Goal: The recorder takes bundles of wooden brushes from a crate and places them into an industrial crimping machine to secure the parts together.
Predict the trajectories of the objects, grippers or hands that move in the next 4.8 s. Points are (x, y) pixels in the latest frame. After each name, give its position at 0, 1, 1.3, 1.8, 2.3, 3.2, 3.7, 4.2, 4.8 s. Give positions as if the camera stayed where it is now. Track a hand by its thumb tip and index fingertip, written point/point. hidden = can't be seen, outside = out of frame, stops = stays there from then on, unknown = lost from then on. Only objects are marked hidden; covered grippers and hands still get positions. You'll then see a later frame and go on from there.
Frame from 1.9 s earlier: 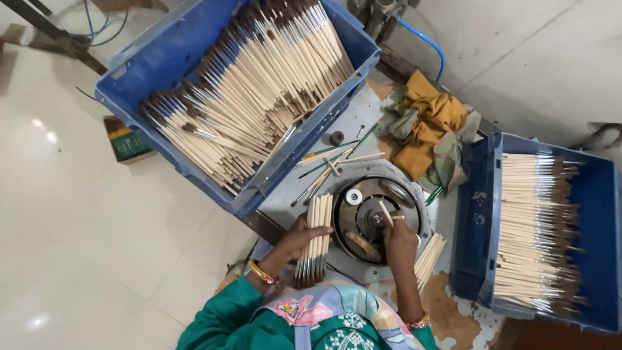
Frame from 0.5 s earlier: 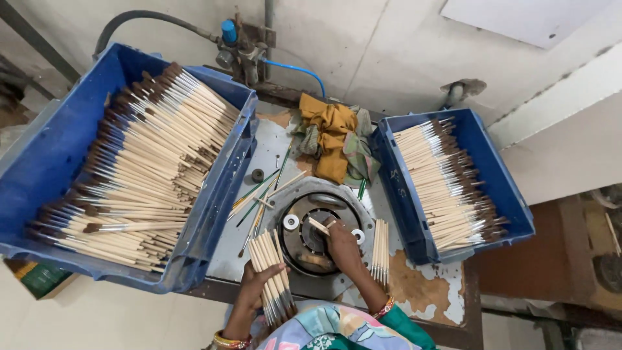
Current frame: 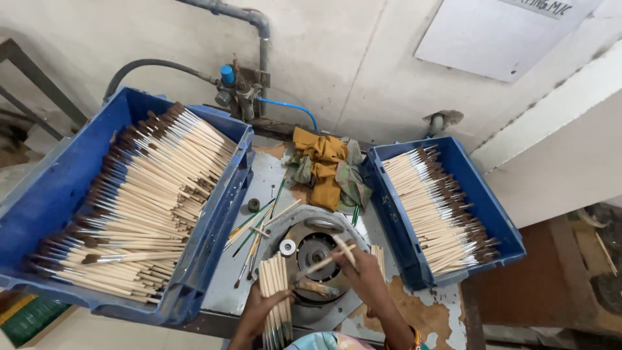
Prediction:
small bunch of wooden brushes: (346, 251) (307, 278) (320, 250) (315, 253) (343, 257) (326, 263) (320, 263) (319, 254) (321, 258)
left hand: (288, 294)/(284, 280) (292, 299)/(290, 275) (279, 279)/(275, 274) (280, 285)/(272, 280) (292, 292)/(284, 276) (290, 299)/(282, 280) (280, 284)/(279, 282) (283, 289)/(278, 283) (282, 278)/(277, 275)
right hand: (332, 265)/(330, 258) (310, 277)/(310, 270) (331, 262)/(328, 243) (323, 260)/(325, 251) (328, 268)/(330, 261) (317, 268)/(320, 258) (333, 264)/(328, 249) (326, 262)/(325, 251) (334, 262)/(329, 243)

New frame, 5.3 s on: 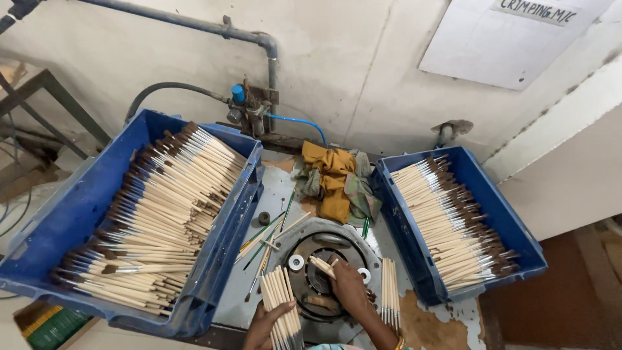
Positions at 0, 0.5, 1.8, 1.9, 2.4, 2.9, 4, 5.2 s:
small bunch of wooden brushes: (325, 267) (343, 260) (332, 275) (331, 269) (336, 262) (338, 268) (334, 269) (336, 276)
right hand: (334, 275)/(334, 261) (338, 271)/(341, 256) (344, 278)/(337, 259) (342, 280)/(335, 260) (333, 275)/(335, 261) (342, 276)/(342, 256) (345, 274)/(340, 260) (344, 283)/(343, 262)

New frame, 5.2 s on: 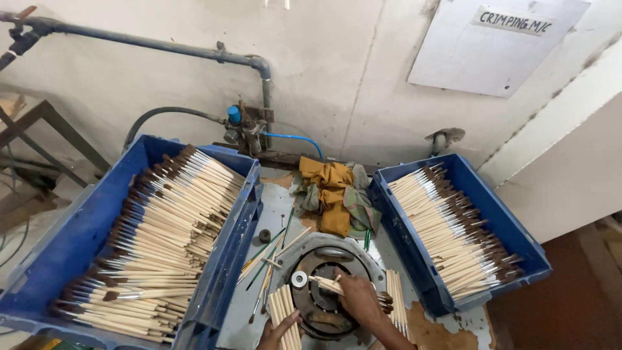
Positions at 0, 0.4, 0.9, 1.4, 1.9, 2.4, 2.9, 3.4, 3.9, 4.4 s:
small bunch of wooden brushes: (331, 286) (325, 286) (329, 302) (329, 286) (323, 296) (328, 287) (330, 278) (334, 279) (326, 285) (333, 296)
left hand: (292, 316)/(290, 314) (289, 315)/(286, 311) (302, 328)/(299, 311) (290, 318)/(287, 313) (301, 328)/(299, 314) (290, 316)/(286, 308) (292, 316)/(289, 309) (294, 318)/(291, 312) (292, 316)/(293, 314) (303, 325)/(300, 309)
right hand: (340, 292)/(337, 272) (331, 289)/(333, 273) (320, 311)/(322, 297) (337, 293)/(335, 274) (325, 305)/(328, 293) (337, 290)/(334, 270) (335, 283)/(334, 269) (342, 289)/(341, 271) (333, 288)/(334, 271) (323, 305)/(326, 295)

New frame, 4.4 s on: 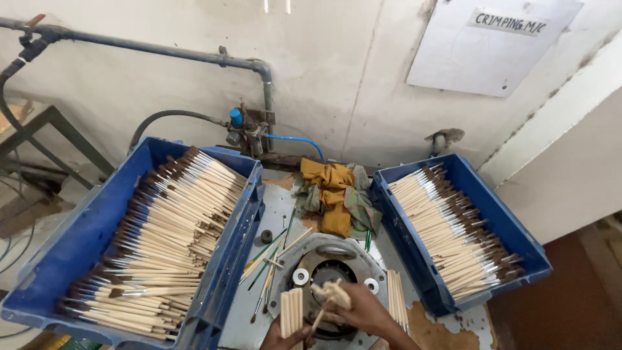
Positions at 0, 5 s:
left hand: (306, 325)/(303, 308) (128, 240)/(108, 219)

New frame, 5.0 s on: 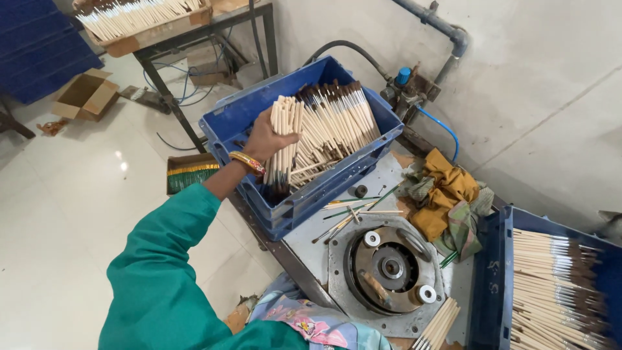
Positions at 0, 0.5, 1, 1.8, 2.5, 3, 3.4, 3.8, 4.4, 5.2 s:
bundle of wooden brushes: (283, 144) (290, 155) (292, 166) (346, 305) (335, 301) (341, 301) (351, 302) (342, 283) (352, 279) (343, 278)
small bunch of wooden brushes: hidden hidden hidden hidden (413, 287) (414, 287) (397, 297) (410, 270) (398, 276) (399, 275)
left hand: (300, 138)/(294, 115) (301, 152)/(292, 139) (293, 135)/(295, 129) (360, 301)/(368, 280) (347, 283)/(349, 271) (355, 293)/(358, 277) (369, 305)/(374, 283) (352, 274)/(350, 263) (363, 289)/(366, 265) (354, 283)/(351, 264)

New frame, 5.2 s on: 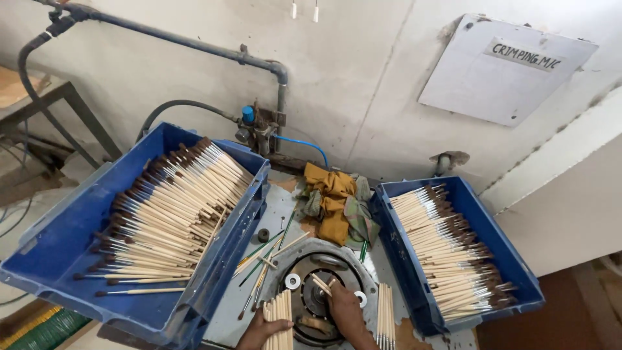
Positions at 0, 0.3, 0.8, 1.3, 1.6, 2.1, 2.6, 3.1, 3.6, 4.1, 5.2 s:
bundle of wooden brushes: (279, 321) (286, 314) (283, 306) (284, 315) (297, 316) (281, 320) (287, 322) (284, 310) (284, 326) (276, 307) (285, 314)
small bunch of wooden brushes: (324, 286) (336, 277) (330, 281) (325, 281) (322, 304) (327, 288) (340, 279) (325, 284) (323, 283) (341, 275) (345, 291)
left hand: (289, 320)/(281, 301) (298, 322)/(292, 296) (291, 326)/(283, 309) (295, 319)/(283, 295) (306, 331)/(302, 302) (293, 325)/(281, 304) (299, 326)/(291, 301) (296, 318)/(289, 300) (294, 326)/(290, 303) (292, 308)/(289, 289) (299, 329)/(297, 304)
right hand: (329, 292)/(332, 287) (329, 286)/(329, 277) (337, 289)/(338, 273) (334, 288)/(332, 279) (318, 315)/(322, 302) (337, 298)/(334, 283) (332, 292)/(332, 282) (335, 292)/(333, 275) (334, 290)/(333, 276) (340, 290)/(340, 282) (331, 306)/(336, 300)

